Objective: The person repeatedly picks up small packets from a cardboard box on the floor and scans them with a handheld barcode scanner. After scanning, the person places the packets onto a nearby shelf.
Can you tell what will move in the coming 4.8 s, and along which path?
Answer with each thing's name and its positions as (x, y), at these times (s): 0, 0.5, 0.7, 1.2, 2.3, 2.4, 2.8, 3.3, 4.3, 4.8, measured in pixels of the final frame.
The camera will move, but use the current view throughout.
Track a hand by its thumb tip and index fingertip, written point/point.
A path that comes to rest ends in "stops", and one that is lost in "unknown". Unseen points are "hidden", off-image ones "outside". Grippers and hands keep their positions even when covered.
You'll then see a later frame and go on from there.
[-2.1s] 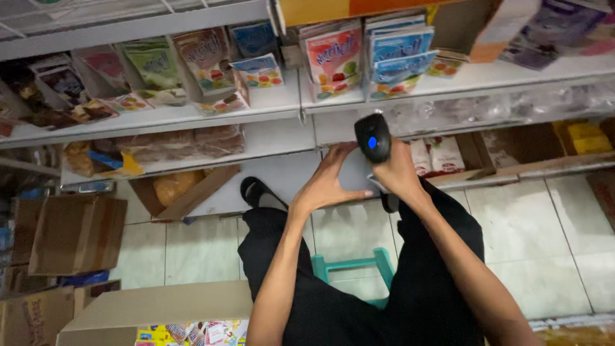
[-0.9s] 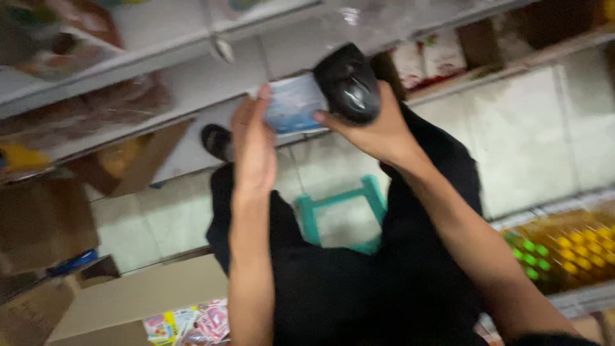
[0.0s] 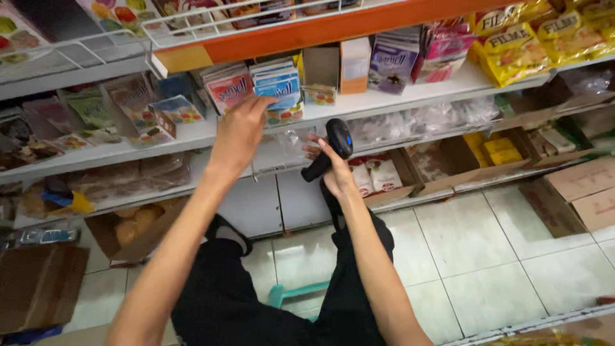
black handheld barcode scanner: (336, 141) (340, 130) (340, 132) (336, 127) (212, 312) (219, 320) (228, 318) (237, 307) (252, 293) (249, 270)
blue Nutrijell packet: (279, 94) (291, 87) (296, 87) (277, 74) hidden hidden hidden hidden hidden hidden
pink Nutrijell packet: hidden hidden hidden hidden hidden hidden hidden hidden (242, 341) (163, 314)
left hand: (261, 116)/(269, 98) (280, 95)/(284, 72) (283, 96)/(288, 70) (301, 106)/(296, 89) (198, 304)/(163, 289) (201, 310)/(182, 296) outside (252, 338)/(217, 337) outside/(222, 343) (157, 330)/(136, 326)
right hand: (322, 142)/(313, 136) (326, 134)/(321, 128) (325, 134)/(319, 127) (323, 134)/(317, 130) (206, 333)/(207, 340) (210, 344)/outside (223, 332)/outside (230, 315)/(232, 335) (243, 301)/(244, 321) (244, 275)/(244, 293)

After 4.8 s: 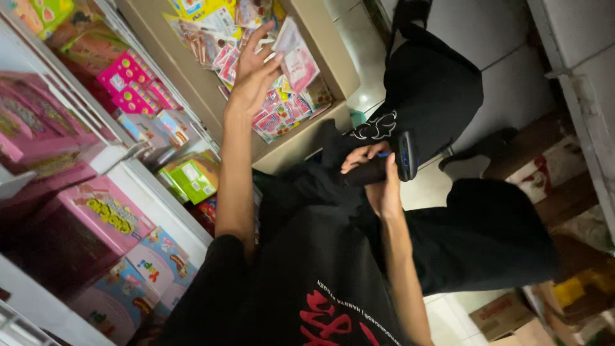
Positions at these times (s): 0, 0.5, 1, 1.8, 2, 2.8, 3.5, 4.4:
black handheld barcode scanner: (402, 157) (503, 158) (568, 163) (519, 154) (512, 149) (575, 153) (578, 91) outside
pink Nutrijell packet: (296, 55) (450, 119) (549, 130) (563, 86) (546, 100) (530, 132) (551, 61) outside
left hand: (281, 62)/(270, 28) (431, 110)/(438, 80) (536, 116)/(538, 111) (564, 73)/(584, 47) (558, 73)/(572, 45) (560, 104)/(590, 74) (564, 39)/(588, 8) outside
right hand: (395, 155)/(369, 157) (455, 146)/(474, 137) (545, 159)/(572, 161) (505, 161)/(507, 165) (498, 157)/(505, 166) (543, 137)/(550, 141) (532, 77)/(539, 88) outside

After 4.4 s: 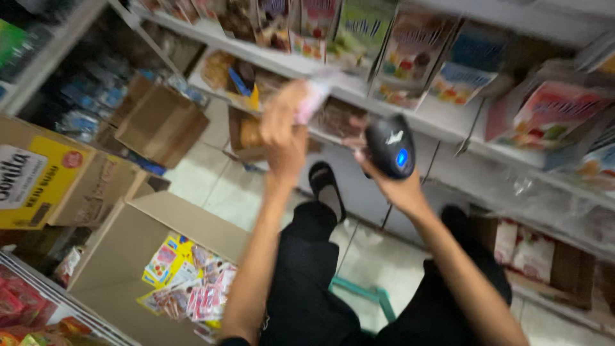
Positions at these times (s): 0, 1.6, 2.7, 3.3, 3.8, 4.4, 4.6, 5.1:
black handheld barcode scanner: (390, 146) (449, 203) outside outside outside outside (612, 229) (568, 230)
pink Nutrijell display box: (315, 31) hidden (609, 249) outside (598, 179) (601, 184) (588, 185) hidden
blue Nutrijell display box with packets: (596, 159) (596, 159) (568, 184) (498, 200) (492, 172) (470, 182) (470, 184) (474, 195)
right hand: (361, 165)/(365, 156) (429, 208)/(437, 197) outside/(601, 246) (591, 232)/(601, 230) (596, 207)/(600, 210) (601, 202)/(602, 207) (589, 198)/(598, 210) (553, 199)/(583, 212)

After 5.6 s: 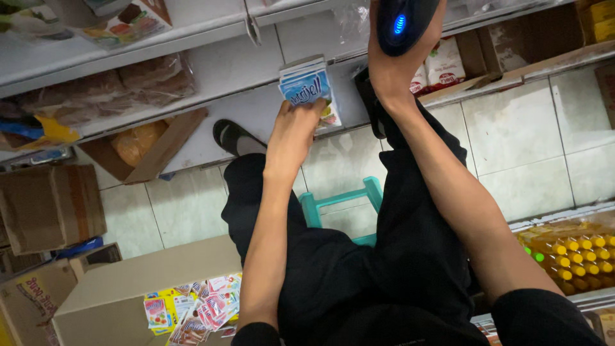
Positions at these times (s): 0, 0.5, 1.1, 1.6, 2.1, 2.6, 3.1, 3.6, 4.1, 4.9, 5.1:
black handheld barcode scanner: (405, 21) (399, 26) (401, 29) (269, 213) (252, 306) (279, 242) (293, 146) (316, 135) (308, 135) (298, 270) (300, 271)
blue Nutrijell display box with packets: (309, 93) (289, 93) (291, 97) (237, 64) (209, 57) (213, 55) (215, 61) (219, 54) (226, 77) hidden hidden
left hand: (308, 121)/(324, 103) (299, 121)/(302, 107) (299, 122)/(303, 105) (254, 88)/(253, 69) (217, 75)/(220, 57) (219, 72)/(226, 55) (226, 73)/(234, 59) (236, 79)/(240, 63) (243, 97)/(242, 80) (225, 302)/(212, 303) (257, 281)/(248, 278)
right hand: (375, 0)/outside (369, 10)/(394, 5) (367, 17)/(386, 17) (272, 217)/(219, 157) (227, 288)/(158, 249) (248, 228)/(211, 200) (300, 138)/(293, 124) (327, 137)/(316, 122) (317, 130)/(308, 113) (297, 286)/(293, 292) (302, 278)/(296, 290)

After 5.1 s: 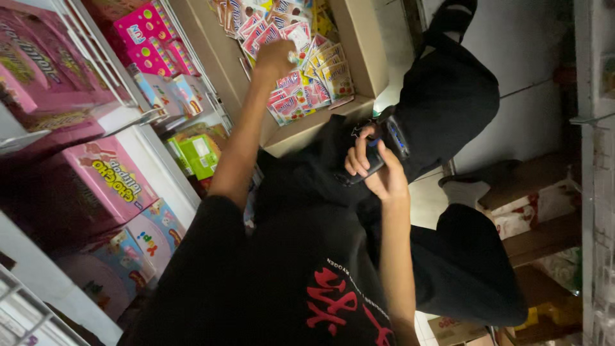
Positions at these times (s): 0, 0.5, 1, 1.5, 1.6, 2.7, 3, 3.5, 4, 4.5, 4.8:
black handheld barcode scanner: (389, 139) (406, 144) (457, 156) outside outside outside outside outside outside outside outside
pink Nutrijell packet: hidden (304, 79) (399, 87) outside outside outside outside outside outside outside outside
left hand: (291, 67)/(289, 54) (293, 76)/(291, 69) (369, 82)/(377, 71) (606, 170)/outside outside outside outside outside outside outside outside
right hand: (381, 143)/(361, 138) (391, 146)/(373, 136) (434, 150)/(427, 136) (603, 195)/outside outside outside outside outside outside outside outside

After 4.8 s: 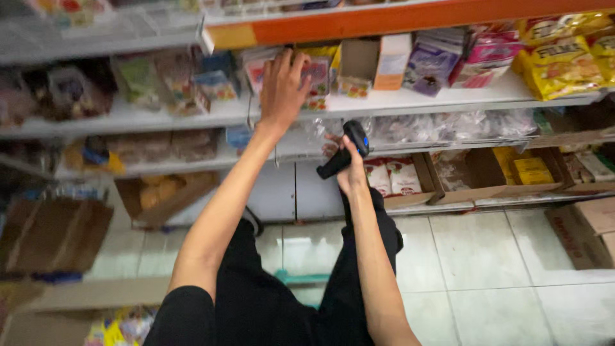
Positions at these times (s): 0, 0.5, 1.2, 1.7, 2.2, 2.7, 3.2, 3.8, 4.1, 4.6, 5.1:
black handheld barcode scanner: (354, 141) (310, 178) (216, 309) (251, 277) (307, 163) (326, 159) (338, 151) (333, 159) (345, 148) (361, 154) (326, 162)
pink Nutrijell packet: hidden hidden (197, 313) (175, 292) (277, 168) (293, 166) (309, 169) (319, 173) (324, 175) (326, 170) (317, 141)
left hand: (308, 83)/(304, 62) (228, 271)/(212, 253) (216, 335)/(215, 327) (179, 294)/(170, 292) (277, 171)/(272, 157) (293, 161)/(291, 153) (286, 150)/(288, 146) (290, 152)/(293, 148) (319, 176)/(318, 162) (315, 166)/(314, 147) (312, 153)/(311, 133)
right hand: (348, 140)/(344, 149) (295, 189)/(293, 187) (208, 323)/(206, 336) (239, 295)/(236, 295) (294, 180)/(300, 172) (310, 169)/(318, 169) (317, 164)/(327, 158) (328, 177)/(338, 166) (327, 167)/(338, 162) (338, 161)/(346, 162) (312, 171)/(320, 181)

